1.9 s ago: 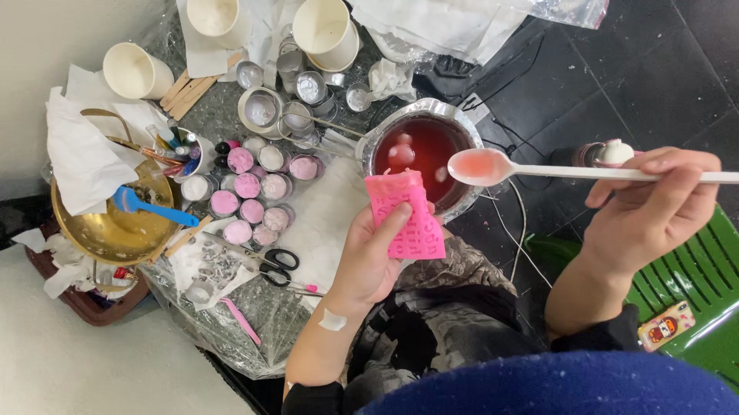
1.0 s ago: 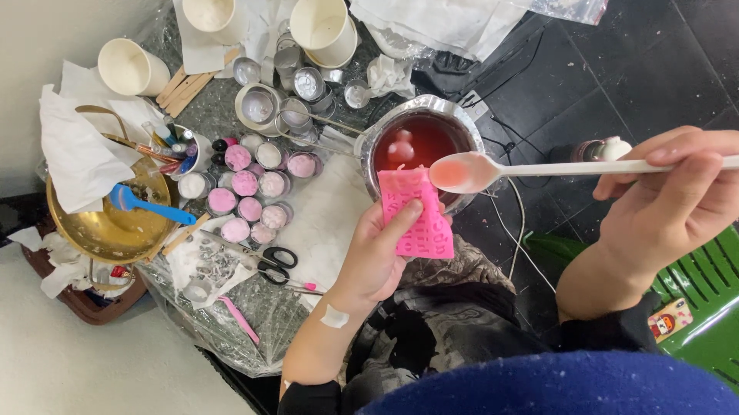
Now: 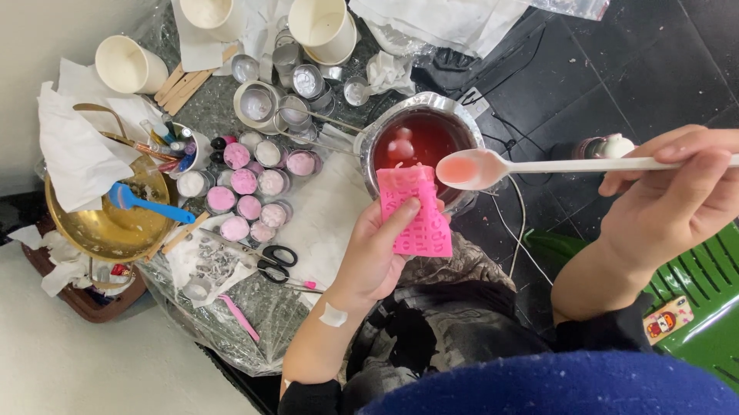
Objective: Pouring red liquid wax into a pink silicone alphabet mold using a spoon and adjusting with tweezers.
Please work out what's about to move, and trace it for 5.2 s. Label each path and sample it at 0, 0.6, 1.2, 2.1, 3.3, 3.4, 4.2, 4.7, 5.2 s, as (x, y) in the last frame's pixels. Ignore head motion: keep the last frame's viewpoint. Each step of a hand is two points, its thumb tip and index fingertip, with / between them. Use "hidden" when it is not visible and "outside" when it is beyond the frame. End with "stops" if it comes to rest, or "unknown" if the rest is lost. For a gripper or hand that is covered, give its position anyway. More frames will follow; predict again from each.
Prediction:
pink silicone alphabet mold: (415, 211) (416, 211) (414, 210) (391, 207) (292, 228) (308, 222) (405, 214) stops
long white plastic spoon: (593, 165) (591, 167) (596, 164) (493, 164) stops
thin metal tool with pink end: (297, 284) (297, 284) (297, 284) (297, 284) (358, 264) (364, 262) (509, 210) (504, 214) (503, 204)
left hand: (410, 203)/(426, 186) (412, 203)/(430, 190) (408, 201)/(431, 174) (388, 217)/(395, 182) (286, 242)/(280, 208) (302, 236)/(293, 196) (398, 227)/(404, 191) (403, 228)/(412, 189) (401, 231)/(406, 194)
right hand: (723, 155)/(663, 166) (725, 161)/(659, 169) (732, 160)/(668, 168) (555, 162)/(600, 125) (340, 262)/(337, 241) (388, 266)/(379, 255) (541, 210)/(527, 204) (531, 217)/(525, 210) (557, 213)/(543, 211)

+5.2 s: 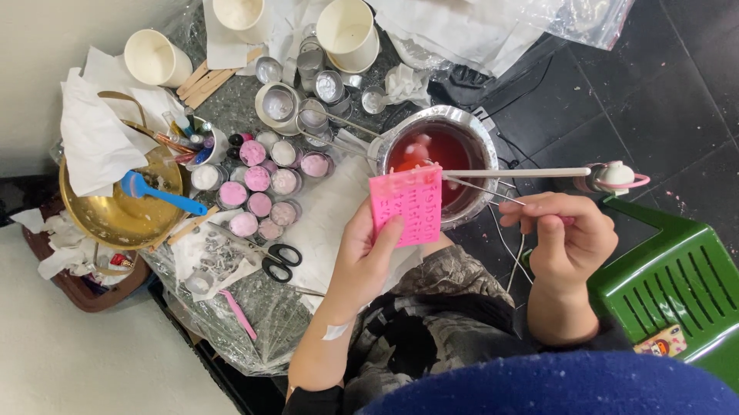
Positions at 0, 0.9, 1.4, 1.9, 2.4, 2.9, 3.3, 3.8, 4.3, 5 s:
pink silicone alphabet mold: (406, 207) (408, 208) (402, 209) (406, 210) (401, 209) (402, 209) (302, 231) (317, 238) (381, 228) (397, 224)
long white plastic spoon: (498, 173) (498, 173) (498, 173) (498, 173) (498, 173) (498, 173) (498, 173) (498, 173) (498, 173) (576, 181)
thin metal tool with pink end: (499, 196) (499, 196) (499, 200) (493, 198) (500, 194) (497, 199) (409, 256) (349, 272) (302, 283) (302, 283)
left hand: (400, 221)/(407, 188) (400, 221)/(409, 186) (395, 220)/(402, 186) (396, 223)/(406, 190) (392, 222)/(402, 189) (391, 221)/(400, 187) (291, 247)/(288, 214) (306, 249)/(305, 219) (369, 237)/(374, 199) (387, 226)/(393, 194)
right hand: (548, 212)/(534, 211) (542, 211)/(529, 205) (545, 213)/(532, 211) (528, 207)/(517, 206) (544, 205)/(530, 203) (538, 210)/(525, 207) (427, 262)/(417, 260) (327, 279)/(320, 270) (562, 196)/(556, 156) (665, 177)/(615, 190)

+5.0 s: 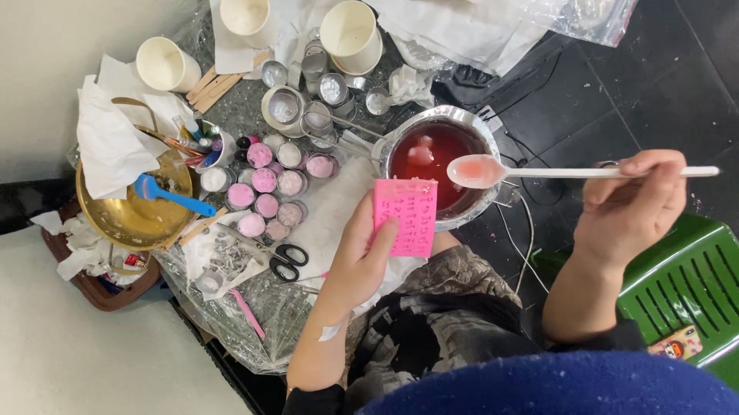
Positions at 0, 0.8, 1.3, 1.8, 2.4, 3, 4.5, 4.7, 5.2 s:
pink silicone alphabet mold: (405, 218) (413, 213) (414, 213) (416, 213) (414, 213) (413, 212) (430, 217) stops
long white plastic spoon: (583, 173) (593, 195) (590, 205) (589, 208) (588, 208) (589, 208) (567, 215) (570, 224) (583, 229)
left hand: (396, 221)/(401, 189) (402, 220)/(409, 184) (401, 220)/(407, 182) (405, 222)/(408, 184) (401, 222)/(407, 186) (401, 220)/(408, 187) (407, 232)/(418, 191) (407, 232)/(417, 189) (407, 232)/(415, 184)
right hand: (676, 168)/(625, 182) (698, 205)/(641, 200) (703, 233)/(650, 209) (702, 240)/(650, 215) (660, 201)/(713, 243) (658, 203)/(717, 248) (662, 262)/(625, 226) (670, 275)/(632, 236) (682, 299)/(635, 255)

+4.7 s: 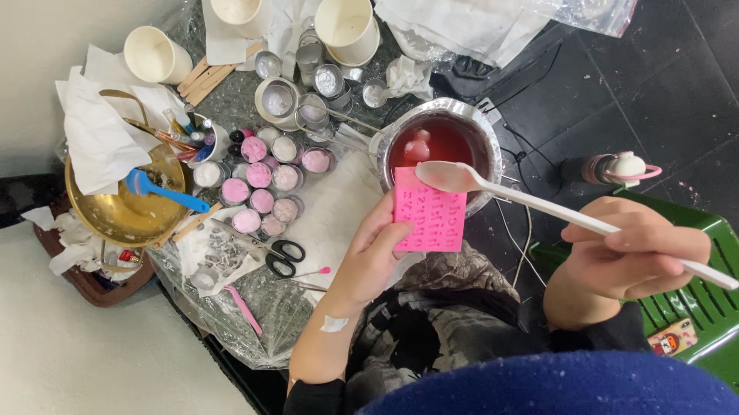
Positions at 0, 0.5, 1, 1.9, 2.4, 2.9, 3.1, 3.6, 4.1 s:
pink silicone alphabet mold: (430, 210) (429, 211) (429, 210) (410, 194) (408, 193) (404, 198) (412, 200) (408, 203) (405, 193)
long white plastic spoon: (577, 219) (592, 224) (571, 224) (585, 205) (594, 206) (613, 181) (554, 184) (519, 172) (581, 169)
left hand: (406, 225)/(416, 180) (406, 225)/(414, 175) (403, 225)/(410, 177) (396, 218)/(396, 171) (394, 216)/(395, 169) (383, 216)/(390, 168) (382, 217)/(388, 165) (392, 217)/(379, 166) (395, 215)/(377, 163)
right hand: (679, 270)/(639, 228) (691, 295)/(642, 248) (663, 280)/(637, 239) (673, 257)/(633, 220) (668, 257)/(662, 211) (723, 233)/(680, 198) (632, 193)/(597, 188) (571, 160)/(544, 171) (673, 160)/(622, 176)

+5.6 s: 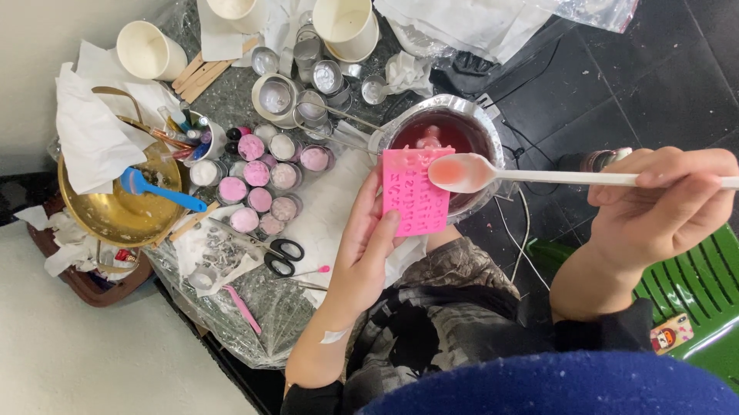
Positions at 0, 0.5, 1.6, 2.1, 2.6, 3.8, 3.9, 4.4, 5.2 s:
long white plastic spoon: (587, 178) (589, 184) (589, 197) (591, 194) (585, 205) (585, 221) (585, 222) (582, 244) (565, 255)
left hand: (392, 216)/(381, 166) (393, 219)/(385, 169) (398, 217)/(391, 166) (399, 219)/(394, 167) (399, 219)/(397, 166) (397, 218)/(395, 167) (396, 217)/(395, 166) (400, 219)/(394, 169) (407, 222)/(396, 170)
right hand: (717, 182)/(662, 173) (714, 196)/(667, 180) (720, 232)/(678, 205) (725, 229)/(678, 199) (708, 251)/(669, 219) (706, 282)/(638, 247) (705, 289)/(638, 249) (664, 311)/(612, 264) (623, 309)/(579, 275)

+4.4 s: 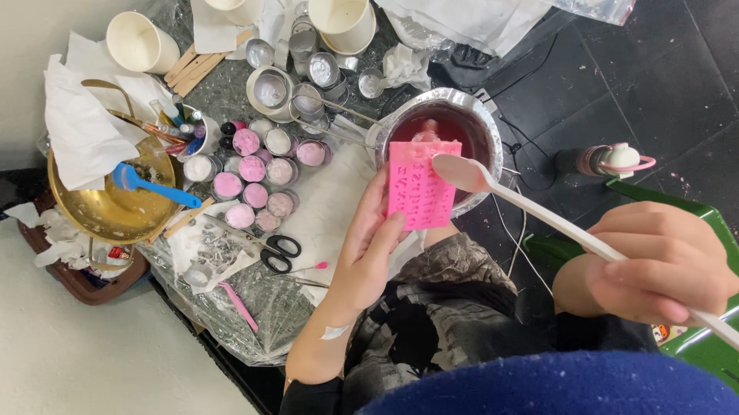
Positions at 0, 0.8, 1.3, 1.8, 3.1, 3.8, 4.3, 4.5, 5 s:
long white plastic spoon: (585, 240) (568, 250) (599, 206) (535, 179) (599, 171) (591, 180) stops
left hand: (399, 214)/(393, 162) (406, 217)/(396, 164) (393, 214)/(389, 166) (381, 210)/(385, 163) (386, 210)/(387, 163) (392, 211)/(392, 161) (397, 215)/(393, 162) stops
right hand: (668, 308)/(615, 259) (627, 306)/(582, 271) (676, 255)/(715, 258) (604, 182)/(577, 173) outside/(682, 178) outside/(681, 176) outside/(679, 177) outside/(685, 178) (724, 223)/(677, 190)

